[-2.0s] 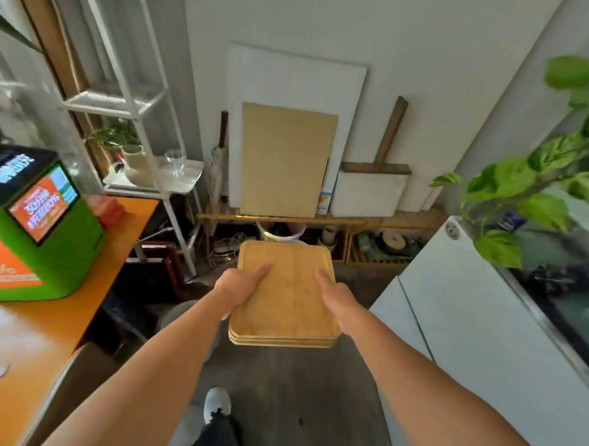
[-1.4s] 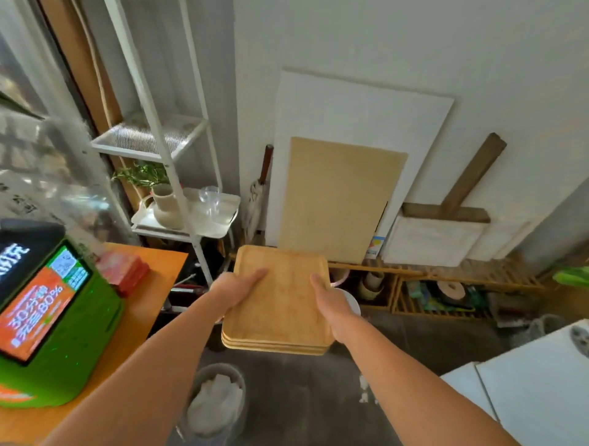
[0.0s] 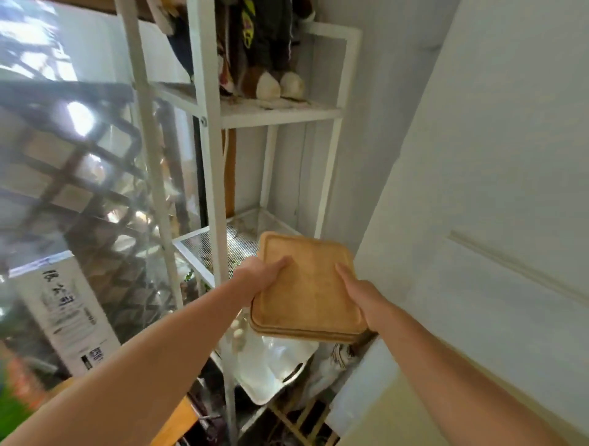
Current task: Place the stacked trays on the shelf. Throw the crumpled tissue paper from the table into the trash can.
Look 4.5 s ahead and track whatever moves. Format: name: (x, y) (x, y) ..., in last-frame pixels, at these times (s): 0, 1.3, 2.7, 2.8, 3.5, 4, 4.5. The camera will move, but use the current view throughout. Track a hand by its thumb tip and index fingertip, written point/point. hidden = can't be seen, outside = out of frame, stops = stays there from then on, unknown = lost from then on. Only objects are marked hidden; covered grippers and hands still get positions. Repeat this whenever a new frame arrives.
stack of wooden trays: (306, 287) (258, 238) (241, 242) stops
left hand: (292, 253)/(269, 270) (231, 247)/(221, 244) outside outside unknown
right hand: (335, 259)/(340, 285) (268, 225)/(269, 228) outside outside unknown

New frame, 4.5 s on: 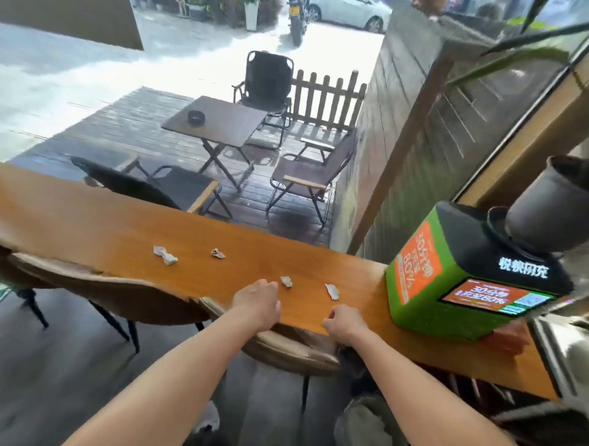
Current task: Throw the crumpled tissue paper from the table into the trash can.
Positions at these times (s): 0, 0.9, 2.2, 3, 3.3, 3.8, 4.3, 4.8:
crumpled tissue with dark marks: (217, 254) (217, 254) (217, 254) (211, 254) (220, 258) (299, 294) outside outside
long crumpled white tissue: (165, 255) (165, 255) (165, 255) (172, 260) (180, 253) hidden hidden hidden
left hand: (279, 295)/(272, 297) (286, 271)/(285, 266) (196, 254)/(200, 255) (169, 262)/(168, 251) (172, 255)/(169, 258) (245, 263)/(251, 269) (357, 443)/outside (409, 429)/(413, 439)
right hand: (324, 320)/(328, 327) (329, 287)/(338, 288) (252, 262)/(243, 263) (210, 252)/(215, 253) (219, 255)/(222, 258) (297, 295)/(297, 297) outside outside

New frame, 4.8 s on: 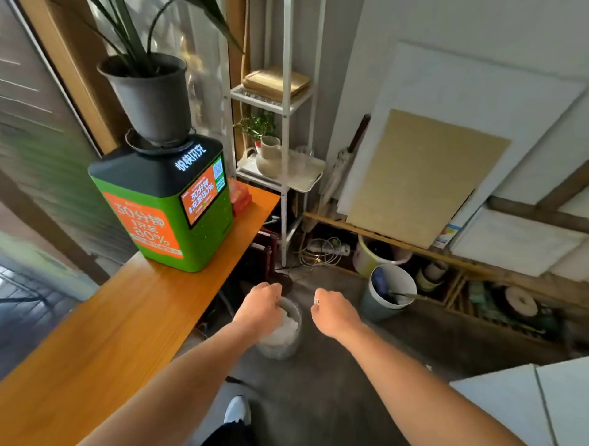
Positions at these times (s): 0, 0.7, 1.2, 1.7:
crumpled tissue with dark marks: (317, 302) (286, 291) (281, 308) (279, 318)
left hand: (268, 305)/(273, 306) (264, 298)/(268, 289) (268, 309)/(267, 302) (270, 323)/(269, 316)
right hand: (314, 302)/(317, 305) (282, 294)/(283, 284) (273, 311)/(279, 304) (274, 322)/(278, 315)

